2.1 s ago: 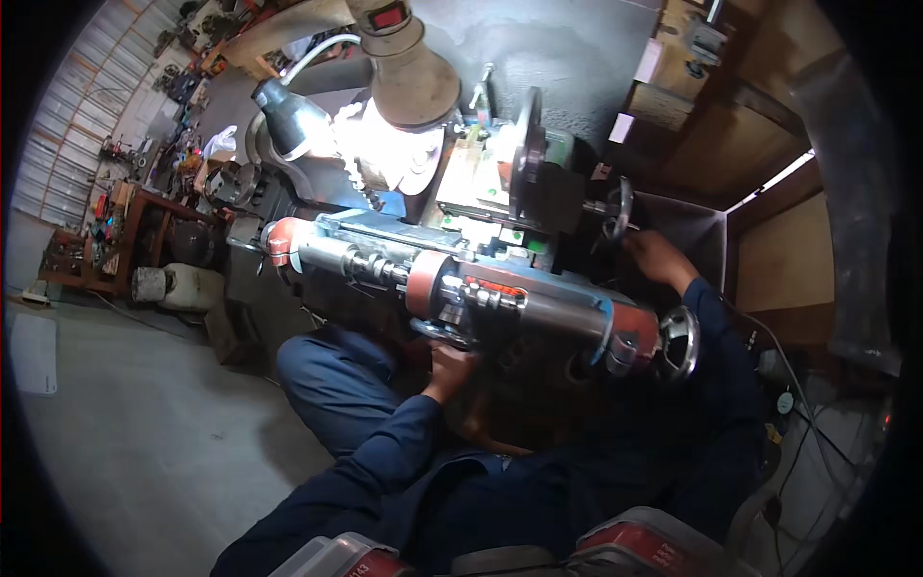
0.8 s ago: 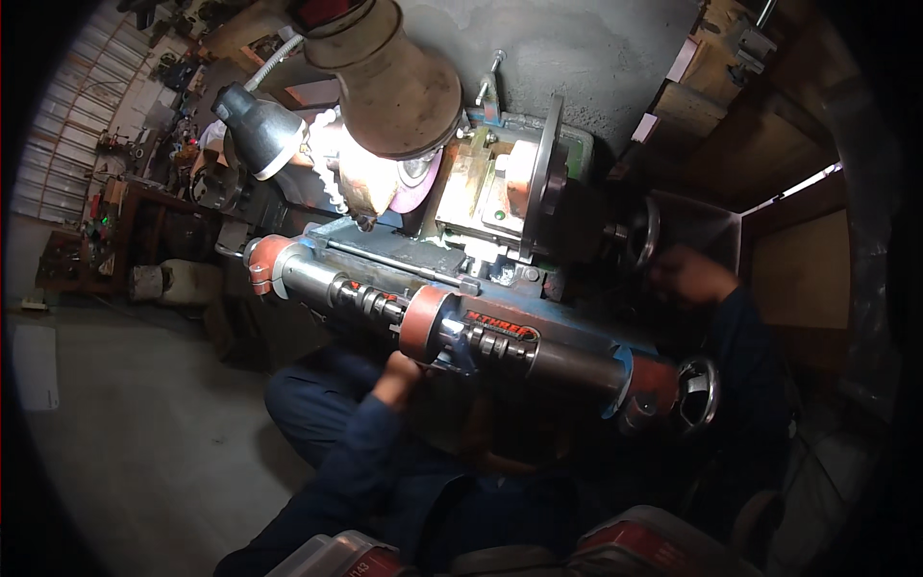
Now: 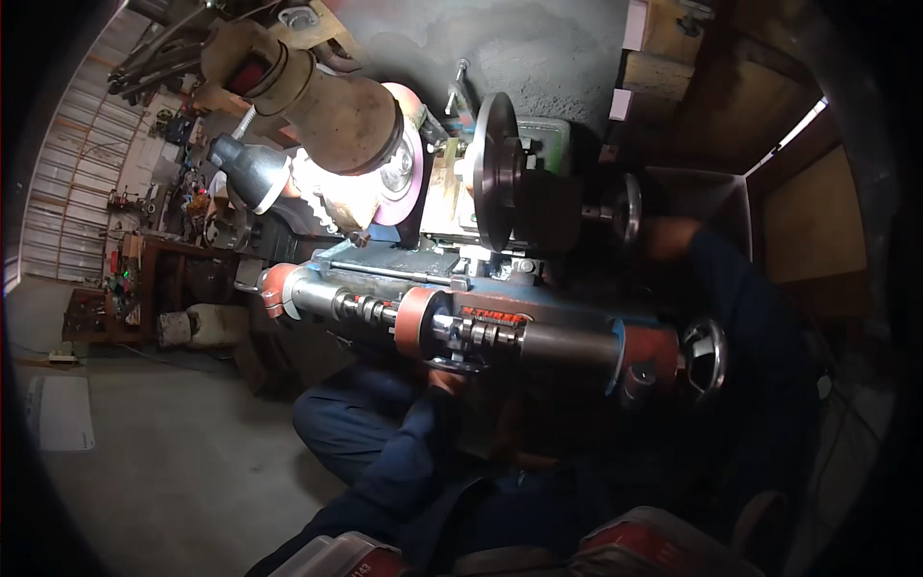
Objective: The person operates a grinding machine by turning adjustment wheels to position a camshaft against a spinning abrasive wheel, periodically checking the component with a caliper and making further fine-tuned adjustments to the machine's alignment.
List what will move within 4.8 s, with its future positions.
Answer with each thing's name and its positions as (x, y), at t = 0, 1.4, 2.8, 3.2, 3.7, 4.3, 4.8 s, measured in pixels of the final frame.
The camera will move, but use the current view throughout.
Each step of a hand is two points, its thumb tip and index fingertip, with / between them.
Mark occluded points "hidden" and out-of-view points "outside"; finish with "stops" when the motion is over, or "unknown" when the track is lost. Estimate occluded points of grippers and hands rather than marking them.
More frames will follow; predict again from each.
left hand: (468, 356)/(479, 349) (455, 371)/(434, 342) (432, 316)/(433, 295) (437, 348)/(437, 312) (461, 371)/(464, 323) (482, 373)/(482, 320) (479, 375)/(480, 315)
right hand: (643, 241)/(637, 240) (643, 230)/(631, 220) (654, 257)/(650, 270) (644, 199)/(642, 197) (650, 197)/(652, 200) (651, 197)/(650, 189) (651, 200)/(646, 195)

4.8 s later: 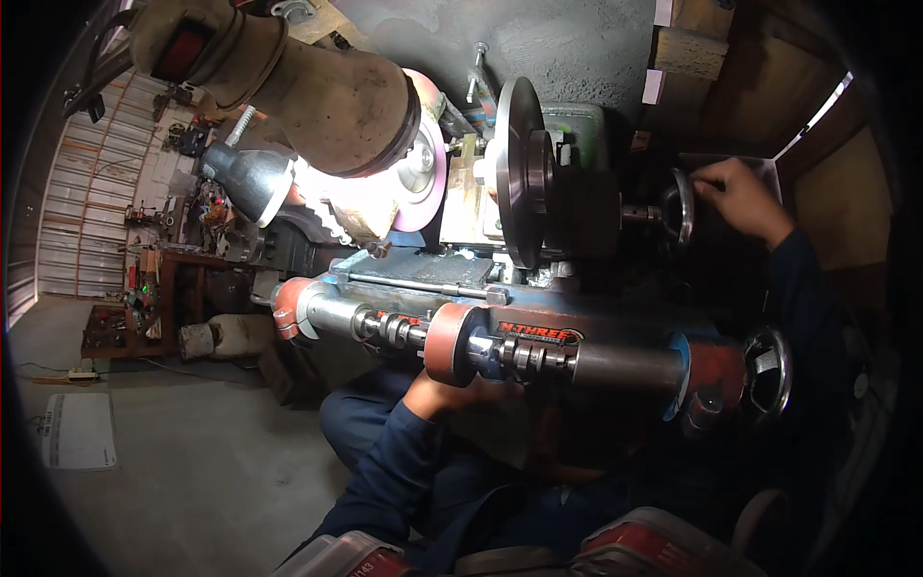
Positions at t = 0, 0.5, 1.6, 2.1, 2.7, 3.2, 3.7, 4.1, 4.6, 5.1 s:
left hand: (518, 391)/(518, 326) (534, 390)/(527, 329) (502, 392)/(508, 320) (518, 389)/(523, 326) (492, 395)/(499, 319) (502, 394)/(509, 326) (505, 392)/(512, 326) (507, 390)/(513, 325) (519, 391)/(521, 321) (518, 390)/(521, 327)
right hand: (697, 191)/(690, 185) (687, 219)/(679, 213) (694, 182)/(685, 175) (683, 235)/(674, 225) (703, 233)/(699, 227) (694, 193)/(684, 183) (692, 192)/(682, 182) (697, 186)/(693, 179) (686, 216)/(675, 210) (702, 235)/(701, 227)

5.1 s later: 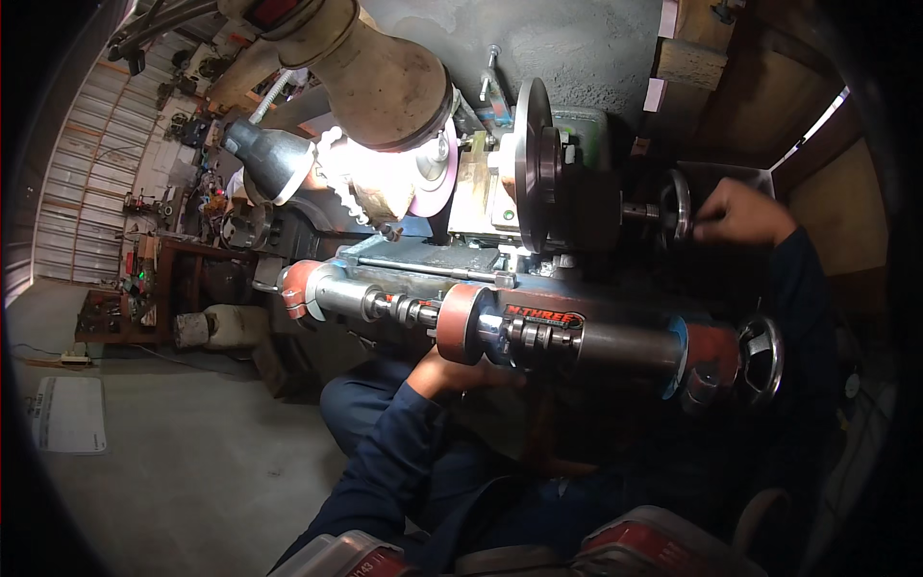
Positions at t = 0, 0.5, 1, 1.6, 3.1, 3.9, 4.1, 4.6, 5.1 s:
chrome handwheel with crank handle: (490, 366) (491, 367) (492, 368) (488, 365) (488, 364) (488, 364) (490, 365) (494, 364) (505, 353)
left hand: (519, 378)/(522, 317) (530, 378)/(530, 316) (513, 372)/(516, 331) (506, 379)/(518, 342) (519, 377)/(521, 352) (518, 376)/(515, 359) (520, 377)/(514, 360) (520, 376)/(505, 358) (501, 353)/(503, 347)
right hand: (697, 233)/(696, 226) (685, 218)/(675, 214) (699, 197)/(697, 189) (703, 197)/(700, 196) (692, 191)/(693, 188) (700, 200)/(695, 195) (717, 219)/(719, 225) (709, 236)/(710, 240) (704, 191)/(702, 183)

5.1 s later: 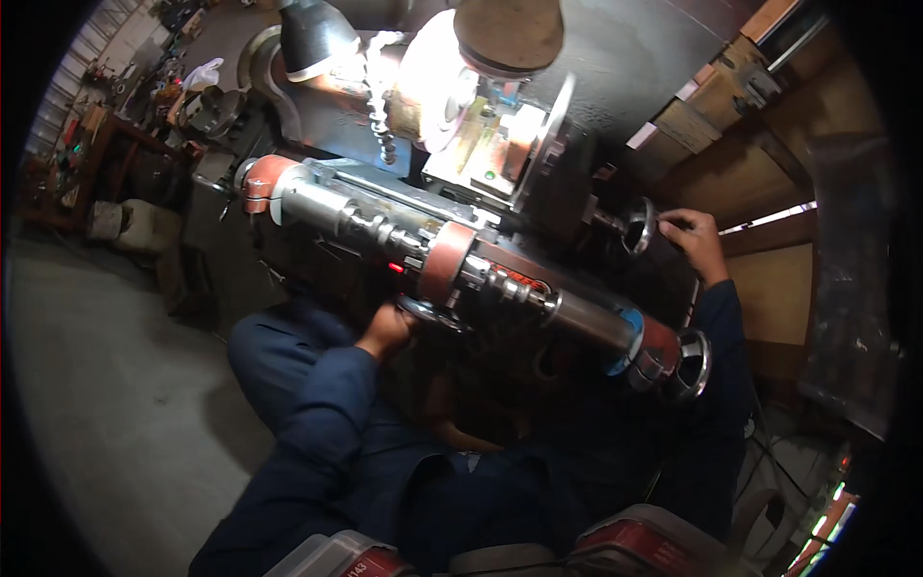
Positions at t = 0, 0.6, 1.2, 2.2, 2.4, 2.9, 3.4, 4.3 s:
left hand: (427, 314)/(430, 309) (454, 340)/(464, 345) (382, 304)/(383, 291) (354, 206)/(360, 184) (376, 223)/(379, 199) (420, 226)/(409, 218) (428, 226)/(411, 219) (422, 240)/(419, 223)
right hand: (661, 226)/(659, 219) (636, 249)/(633, 247) (691, 403)/(685, 382) (678, 444)/(676, 449) (680, 443)/(682, 451) (727, 412)/(732, 404) (501, 306)/(511, 289) (491, 323)/(520, 266)

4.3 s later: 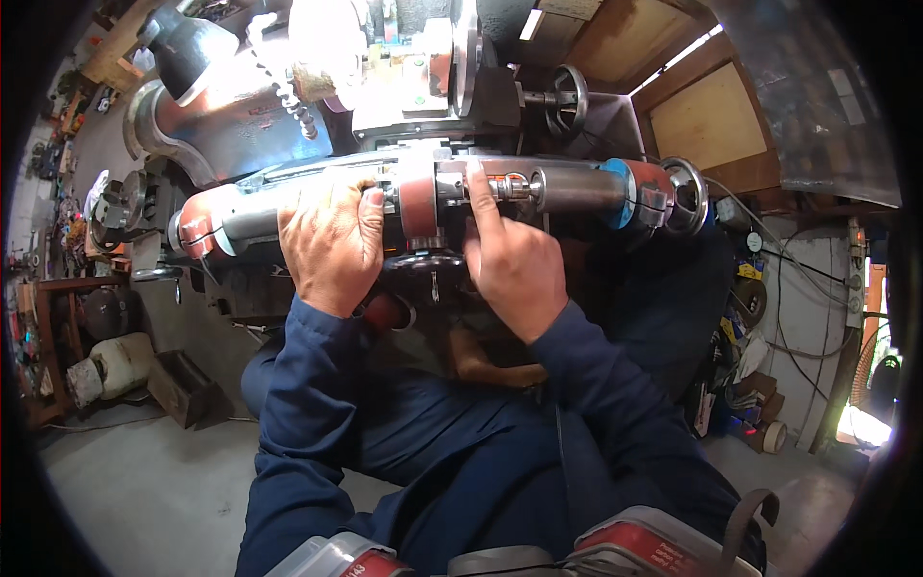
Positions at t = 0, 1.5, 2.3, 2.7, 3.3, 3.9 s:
left hand: (379, 192)/(367, 181) (366, 213)/(365, 179) (392, 214)/(375, 169) (387, 215)/(369, 165) (363, 216)/(377, 171) (370, 195)/(378, 202)
right hand: (483, 239)/(486, 168) (481, 245)/(482, 180) (482, 256)/(474, 191) stops

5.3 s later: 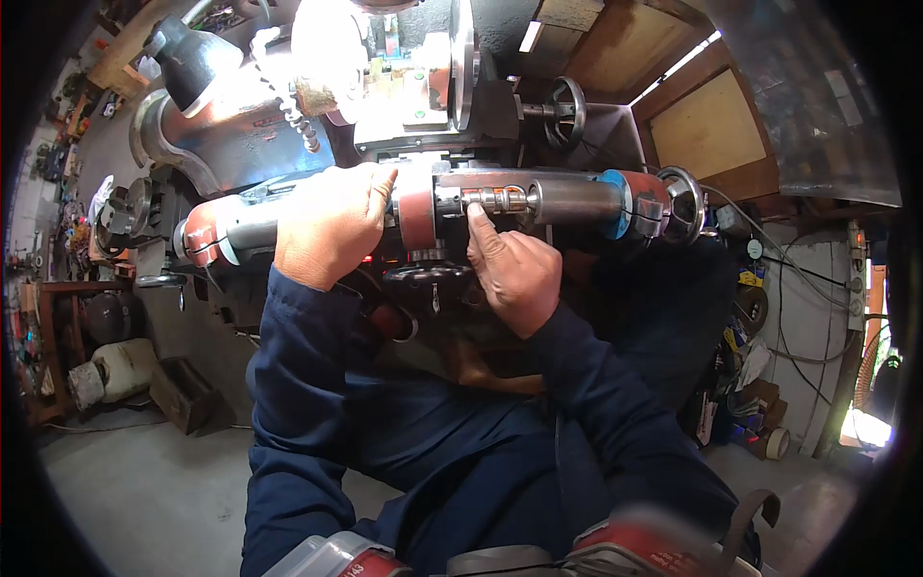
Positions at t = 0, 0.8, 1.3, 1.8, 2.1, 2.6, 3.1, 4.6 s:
left hand: (393, 171)/(378, 178) (390, 186)/(381, 175) (388, 189)/(379, 178) (386, 204)/(378, 187) (388, 215)/(378, 195) (386, 225)/(379, 209) (378, 239)/(372, 228) (374, 229)/(384, 175)
right hand: (482, 238)/(477, 194) (484, 258)/(491, 195) (489, 258)/(492, 191) (482, 256)/(496, 190) (484, 249)/(498, 184) (488, 258)/(494, 191) stops

